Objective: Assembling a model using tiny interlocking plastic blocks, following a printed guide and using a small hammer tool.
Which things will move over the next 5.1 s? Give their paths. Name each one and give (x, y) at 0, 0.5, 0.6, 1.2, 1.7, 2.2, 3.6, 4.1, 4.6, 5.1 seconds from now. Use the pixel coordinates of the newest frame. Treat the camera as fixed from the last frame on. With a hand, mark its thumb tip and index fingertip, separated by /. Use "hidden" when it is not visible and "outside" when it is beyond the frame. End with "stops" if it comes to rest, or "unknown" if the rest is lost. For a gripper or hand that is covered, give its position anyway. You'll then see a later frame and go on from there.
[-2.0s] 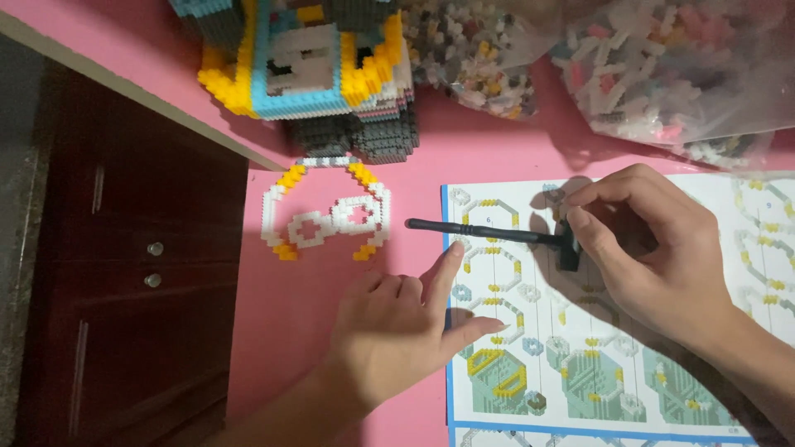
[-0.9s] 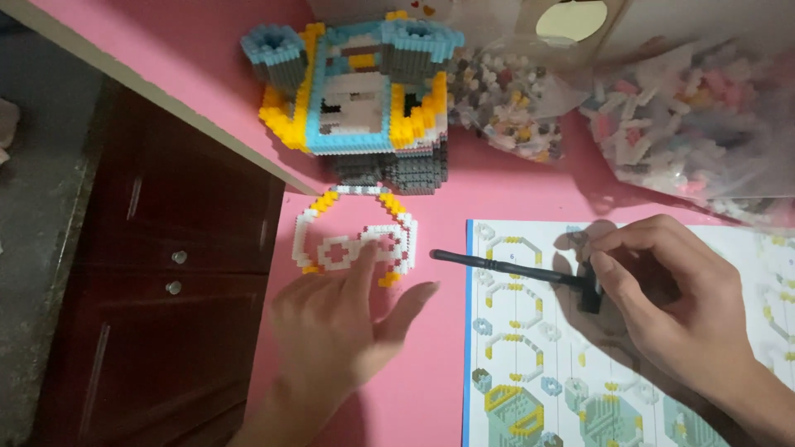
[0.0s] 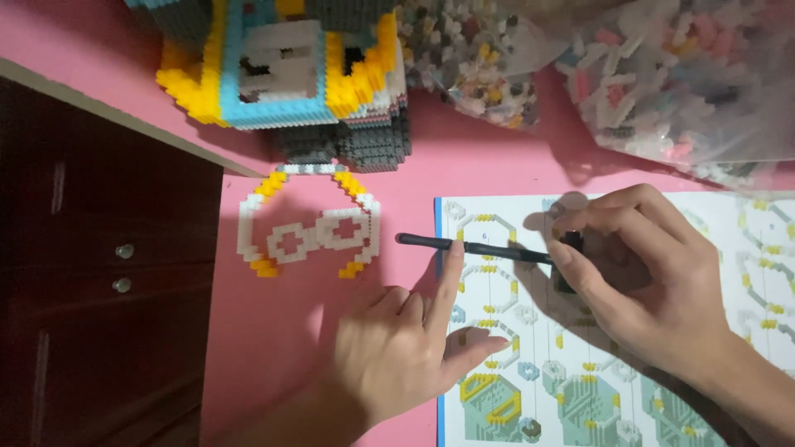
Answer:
left hand: (506, 342)/(456, 247) (506, 330)/(447, 234) (501, 326)/(445, 230) (485, 348)/(480, 295) (474, 340)/(472, 294) (493, 353)/(490, 309) (578, 394)/(598, 347) (564, 339)/(575, 327) (542, 329)/(537, 319) (554, 338)/(542, 325)
right hand: (560, 245)/(561, 227) (589, 243)/(586, 251) (621, 260)/(618, 277) outside outside outside unknown

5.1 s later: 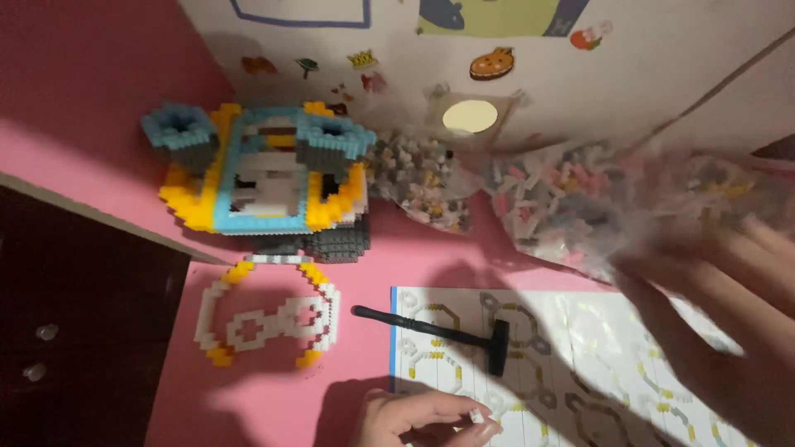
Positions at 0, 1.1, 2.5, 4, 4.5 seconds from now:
small white block piece: (477, 416) (492, 426) (483, 412) (480, 424) (474, 423)
tiny white block: hidden hidden (513, 418) (492, 428) (483, 424)
left hand: (495, 427)/(484, 414) (499, 438)/(494, 423) (476, 424)/(488, 416) (466, 429)/(484, 432) (461, 426)/(477, 423)
right hand: (590, 247)/(604, 244) (477, 148)/(495, 158) (517, 420)/(512, 421) (504, 432)/(486, 433) (497, 427)/(483, 442)

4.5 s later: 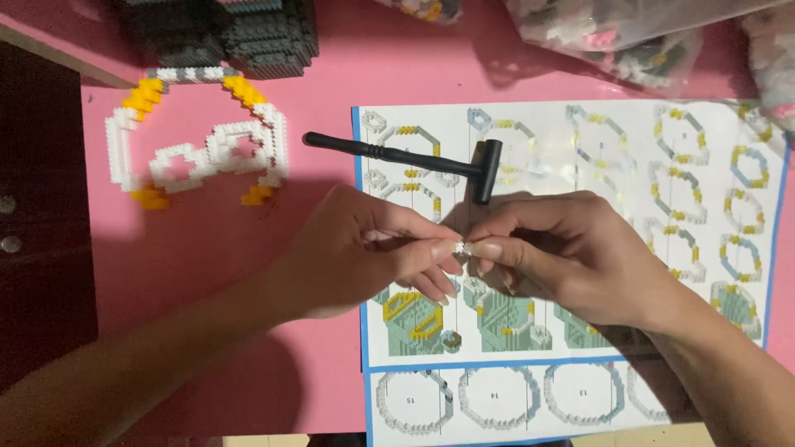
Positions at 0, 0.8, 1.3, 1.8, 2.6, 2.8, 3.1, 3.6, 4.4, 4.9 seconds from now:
left hand: (443, 253)/(462, 251) (444, 255)/(461, 254) (441, 254)/(459, 255) (442, 254)/(459, 253) (440, 255)/(461, 256) (439, 256)/(459, 256) (443, 256)/(459, 261) (444, 253)/(454, 267) (452, 276)/(460, 250) (437, 265)/(453, 247)
right hand: (483, 249)/(466, 266) (479, 253)/(467, 263) (476, 254)/(472, 267) (472, 259)/(467, 266) (469, 258)/(469, 271) (466, 261)/(465, 270) (463, 263)/(470, 272) (462, 259)/(471, 263) (481, 264)/(474, 254) (491, 246)/(478, 253)

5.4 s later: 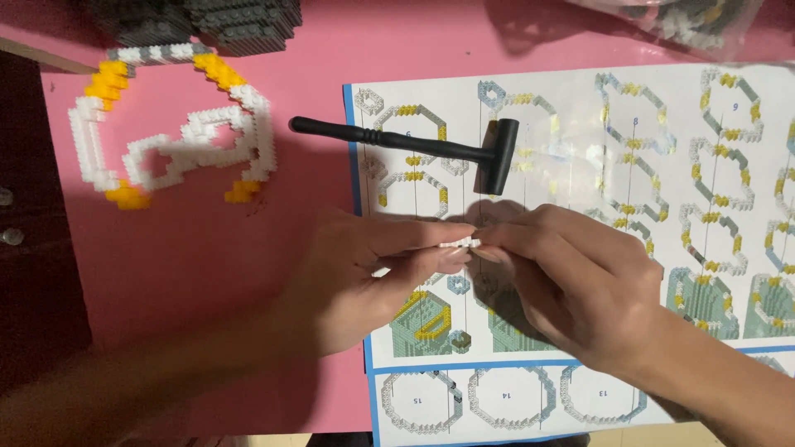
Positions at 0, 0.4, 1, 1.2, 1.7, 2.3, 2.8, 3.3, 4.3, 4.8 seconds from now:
small black hammer: (427, 145) (427, 145) (427, 145) (429, 141) (437, 142) (679, 162) (534, 164) (547, 180) (559, 161) (561, 175)
small white block piece: (457, 243) (479, 250) (463, 238) (463, 238) (461, 226) (444, 192) (449, 189) (452, 190) (443, 175) (445, 176)
left hand: (451, 256)/(466, 232) (475, 256)/(466, 249) (462, 284)/(459, 235) (462, 282)/(448, 242) (449, 240)/(427, 245) (429, 193)/(396, 226) (406, 185)/(399, 214) (415, 180)/(412, 204) (416, 160)/(395, 198) (426, 167)/(398, 194)
right hand: (492, 253)/(488, 237) (517, 238)/(520, 233) (485, 209)/(530, 105) (485, 209)/(529, 102) (493, 215)/(528, 111) (676, 161)/(657, 114) (564, 195)/(533, 149) (551, 213)/(546, 176) (609, 141)/(638, 210) (611, 146)/(639, 214)

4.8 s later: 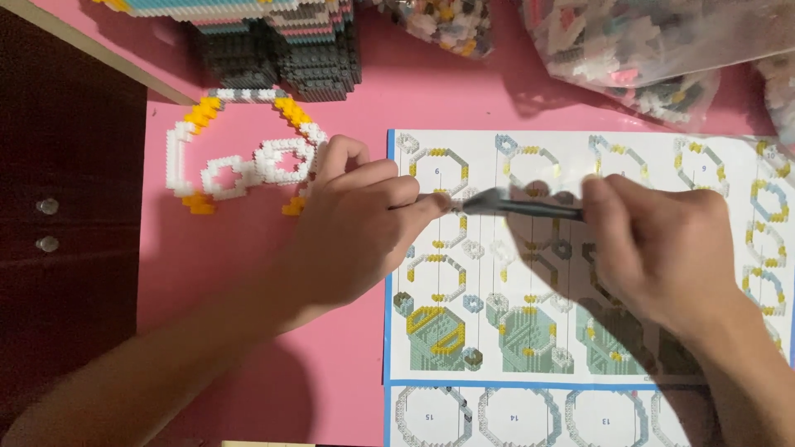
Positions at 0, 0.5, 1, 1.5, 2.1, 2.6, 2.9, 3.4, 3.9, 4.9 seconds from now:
small black hammer: (554, 211) (558, 208) (585, 194) (595, 166) (466, 198) (433, 193) (427, 185) stops
small white block piece: (457, 205) (458, 204) (462, 202) (462, 201) (522, 354) (510, 345) (493, 279) (481, 257) (480, 290) (461, 269)
left hand: (442, 196)/(417, 218) (447, 200)/(430, 212) (439, 188)/(425, 214) (437, 191)/(414, 221) (508, 340)/(487, 347) (497, 328)/(490, 333) (463, 269)/(472, 273) (464, 241)/(451, 234) (477, 295)/(488, 273) (462, 268)/(447, 309)
right hand: (594, 188)/(621, 246) (609, 178)/(630, 248) (643, 165)/(648, 243) (653, 151)/(629, 213) (515, 217)/(504, 189) (460, 201)/(466, 177) (515, 232)/(517, 238) (497, 275)/(495, 260) (482, 278)/(466, 283) (574, 243)/(543, 221)

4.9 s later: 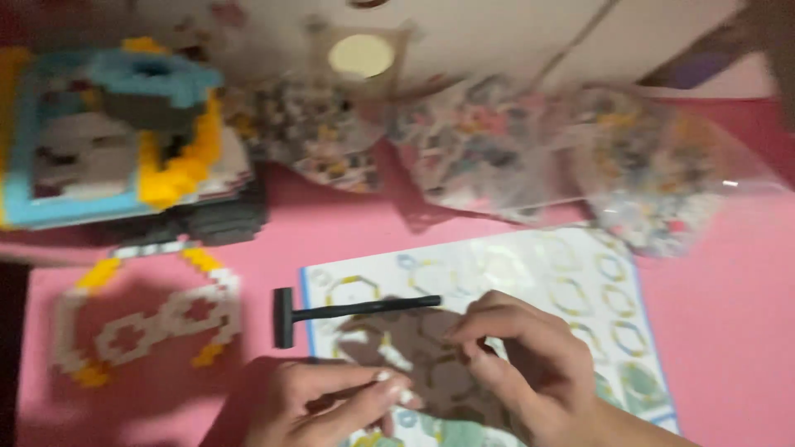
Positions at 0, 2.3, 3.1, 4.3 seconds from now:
small white block piece: (394, 385) (378, 336) (373, 332) (386, 342)
tiny white block: hidden (453, 357) (444, 327) (448, 341)
left hand: (395, 384)/(388, 431) (384, 349)/(400, 331) (383, 346)/(393, 334) (391, 355)/(400, 351)
right hand: (477, 363)/(451, 340) (462, 369)/(459, 356) (450, 340)/(441, 321) (448, 351)/(441, 335)

